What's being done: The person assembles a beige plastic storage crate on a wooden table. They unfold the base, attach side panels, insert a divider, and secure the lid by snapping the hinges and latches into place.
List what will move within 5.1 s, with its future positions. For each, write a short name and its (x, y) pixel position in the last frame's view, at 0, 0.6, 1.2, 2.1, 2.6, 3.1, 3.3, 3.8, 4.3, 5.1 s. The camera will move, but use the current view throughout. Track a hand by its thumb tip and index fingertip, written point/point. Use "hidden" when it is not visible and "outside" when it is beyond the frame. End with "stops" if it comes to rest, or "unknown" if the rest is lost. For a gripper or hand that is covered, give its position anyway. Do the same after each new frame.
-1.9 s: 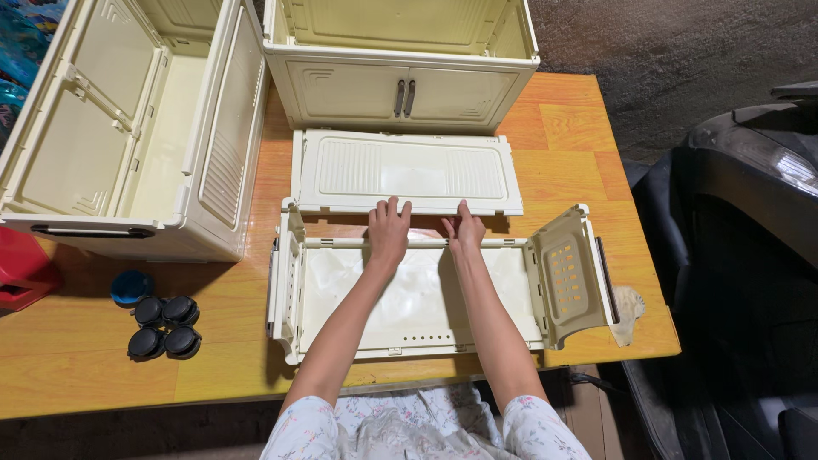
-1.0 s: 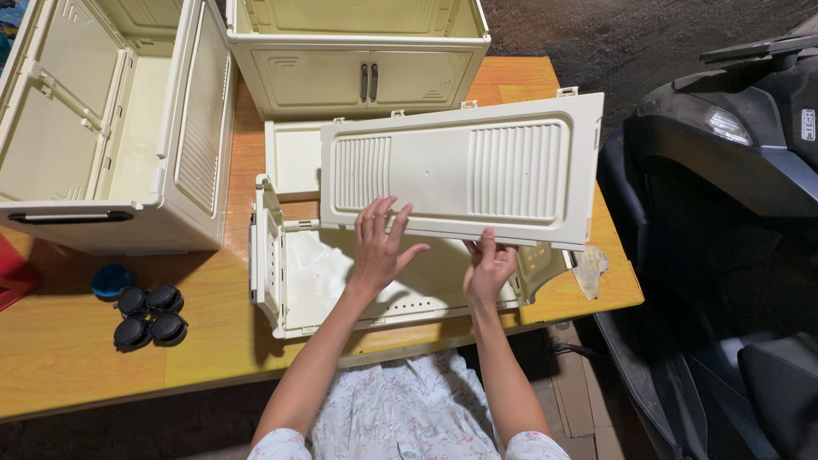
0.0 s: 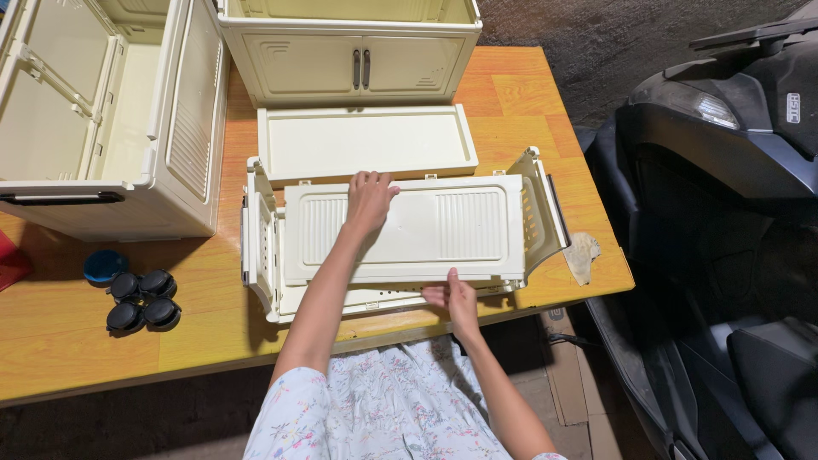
beige ribbed plastic panel: (403, 229) (387, 229) (391, 252) (391, 251) (385, 250) (387, 248) (387, 249) (390, 249) stops
left hand: (398, 188)/(389, 182) (392, 187)/(384, 184) (390, 214)/(383, 212) (388, 213)/(383, 213) (386, 215)/(382, 215) (382, 216)/(377, 206) (358, 217)/(351, 207) (356, 216)/(354, 211) (312, 222)/(296, 212) (303, 231)/(291, 212)
right hand: (450, 272)/(439, 290) (423, 257)/(435, 223) (429, 281)/(410, 261) (431, 284)/(408, 259) (419, 300)/(406, 265) (415, 300)/(405, 269) (416, 299)/(405, 270) (408, 283)/(405, 256) (329, 233)/(328, 213) (317, 225)/(301, 209)

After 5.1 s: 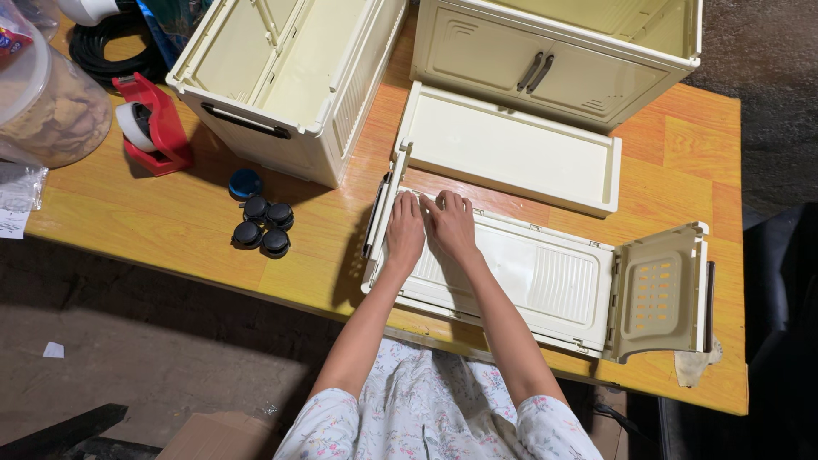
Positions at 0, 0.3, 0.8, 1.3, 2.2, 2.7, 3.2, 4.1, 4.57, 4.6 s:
beige ribbed plastic panel: (496, 263) (496, 264) (498, 265) (497, 265) (494, 269) (490, 268) (486, 268) (472, 266) stops
left hand: (414, 215)/(410, 194) (415, 216)/(412, 198) (421, 216)/(420, 196) (469, 230)/(476, 210) (469, 232)/(475, 216) (510, 245)/(529, 230) (514, 242)/(528, 230) (563, 262)/(584, 246) (569, 265)/(587, 250) (569, 266)/(588, 250)
right hand: (431, 215)/(422, 196) (431, 215)/(421, 196) (437, 223)/(436, 205) (487, 233)/(490, 215) (483, 238)/(484, 220) (535, 251)/(545, 236) (530, 249)/(538, 234) (585, 276)/(599, 253) stops

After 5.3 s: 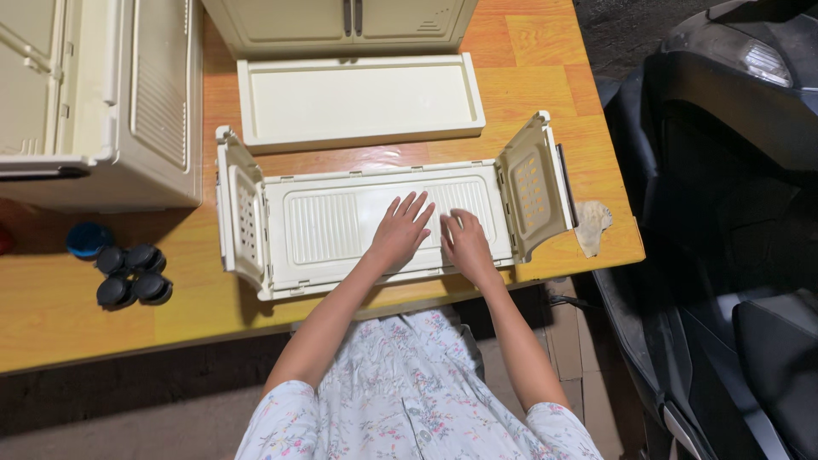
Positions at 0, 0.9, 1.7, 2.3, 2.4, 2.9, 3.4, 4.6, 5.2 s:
beige ribbed plastic panel: (387, 221) (389, 222) (384, 204) (383, 175) (384, 170) (381, 157) (371, 161) (366, 163) (364, 155)
beige crate base with perforated side panels: (387, 229) (387, 229) (393, 245) (389, 236) (387, 234) (388, 230) (386, 233) stops
left hand: (428, 231)/(431, 205) (440, 238)/(425, 235) (457, 216)/(474, 200) (453, 159)/(471, 147) (452, 152)/(467, 143) (450, 137)/(464, 127) (512, 136)/(519, 119) (507, 136)/(518, 121) (516, 129)/(521, 119)
right hand: (444, 238)/(444, 219) (447, 257)/(445, 240) (560, 150)/(557, 119) (564, 151)/(560, 125) (560, 151)/(556, 125) (551, 143)/(564, 115) (547, 140)/(539, 101) (537, 138)/(542, 113) (538, 125)/(545, 111)

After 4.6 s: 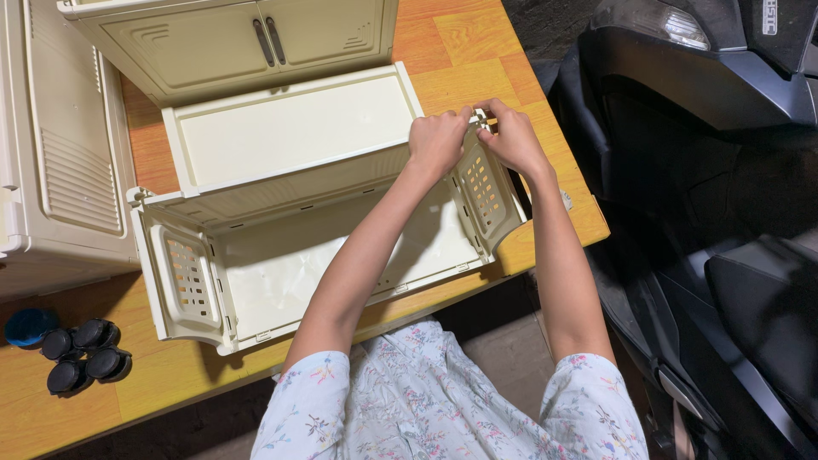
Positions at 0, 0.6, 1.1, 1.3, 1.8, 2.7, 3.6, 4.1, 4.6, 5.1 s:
beige ribbed plastic panel: (314, 185) (311, 177) (312, 179) (313, 177) (322, 175) (319, 181) (323, 178) (321, 180) (328, 175) (325, 173)
left hand: (451, 135)/(459, 118) (459, 126)/(462, 115) (456, 125)/(461, 115) (458, 122)/(463, 114) (443, 181)/(451, 159) (434, 192)/(449, 159) (439, 197)/(450, 162) (449, 195)/(455, 159) (498, 176)/(474, 129) (499, 172)/(474, 130)
right hand: (479, 132)/(479, 107) (478, 119)/(482, 104) (479, 116)/(481, 106) (478, 115)/(481, 106) (507, 133)/(491, 141) (504, 154)/(478, 158) (505, 152)/(478, 156) (504, 145)/(476, 150) (509, 95)/(475, 106) (487, 106)/(474, 110)

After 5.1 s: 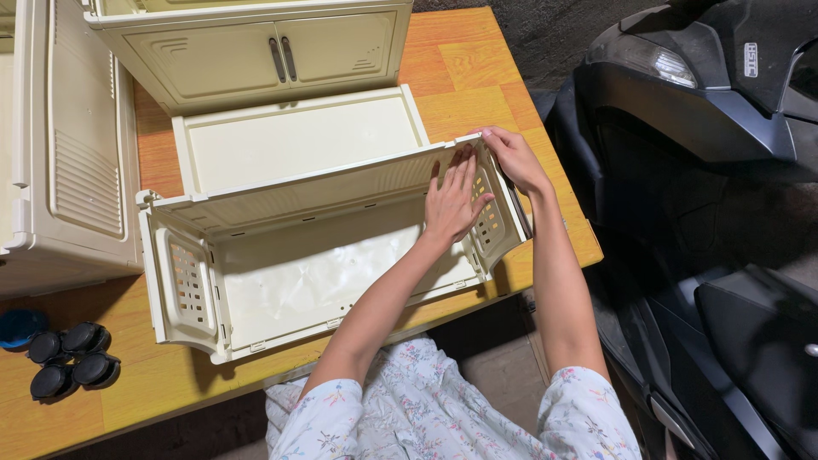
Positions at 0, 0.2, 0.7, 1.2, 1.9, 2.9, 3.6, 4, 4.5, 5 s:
beige ribbed plastic panel: (325, 192) (325, 190) (327, 193) (332, 188) (341, 194) (335, 180) stops
beige crate base with perforated side panels: (344, 268) (344, 267) (345, 269) (352, 267) (354, 266) (345, 256) (341, 256) (341, 257) (337, 258) (356, 247)
left hand: (495, 195)/(471, 154) (492, 199)/(469, 157) (489, 201)/(468, 157) (394, 194)/(396, 193) (176, 165)/(176, 156) (171, 163)/(189, 173) (168, 163)/(183, 176) (168, 163)/(183, 175) (167, 166)/(178, 177) (173, 180)/(208, 187)
right hand: (484, 132)/(472, 135) (479, 146)/(480, 125) (479, 145)/(486, 138) (402, 149)/(407, 146) (201, 201)/(190, 176) (196, 176)/(206, 177) (188, 176)/(201, 174) (187, 173)/(198, 171) (185, 183)/(183, 167) (216, 213)/(203, 195)

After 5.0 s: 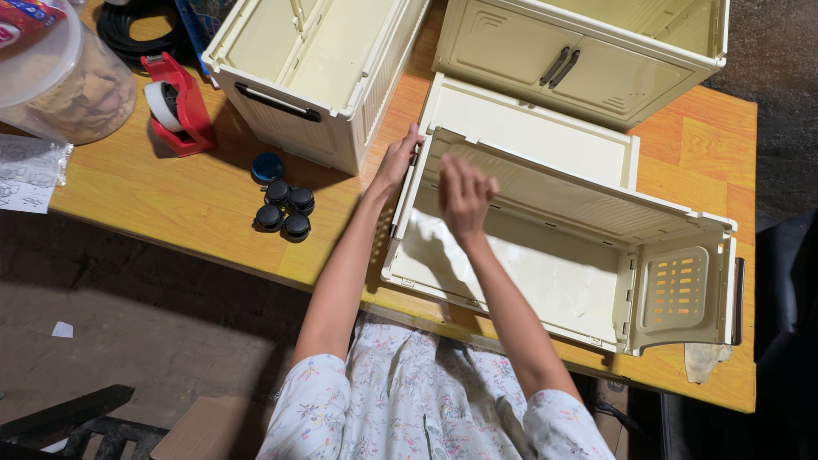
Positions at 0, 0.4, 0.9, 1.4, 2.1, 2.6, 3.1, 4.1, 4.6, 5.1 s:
left hand: (415, 129)/(428, 147) (416, 165)/(423, 162) (419, 159)/(424, 160) (412, 139)/(424, 143) (441, 128)/(436, 128) (435, 130)/(435, 131) (434, 137)/(436, 130) (427, 139)/(436, 125) (446, 154)/(449, 122) (510, 246)/(513, 242)
right hand: (442, 173)/(448, 156) (434, 206)/(428, 179) (431, 204)/(427, 180) (436, 199)/(438, 179) (461, 137)/(459, 126) (466, 152)/(455, 130) (449, 194)/(440, 172) (439, 185)/(435, 144) (453, 208)/(456, 189) (525, 282)/(536, 266)

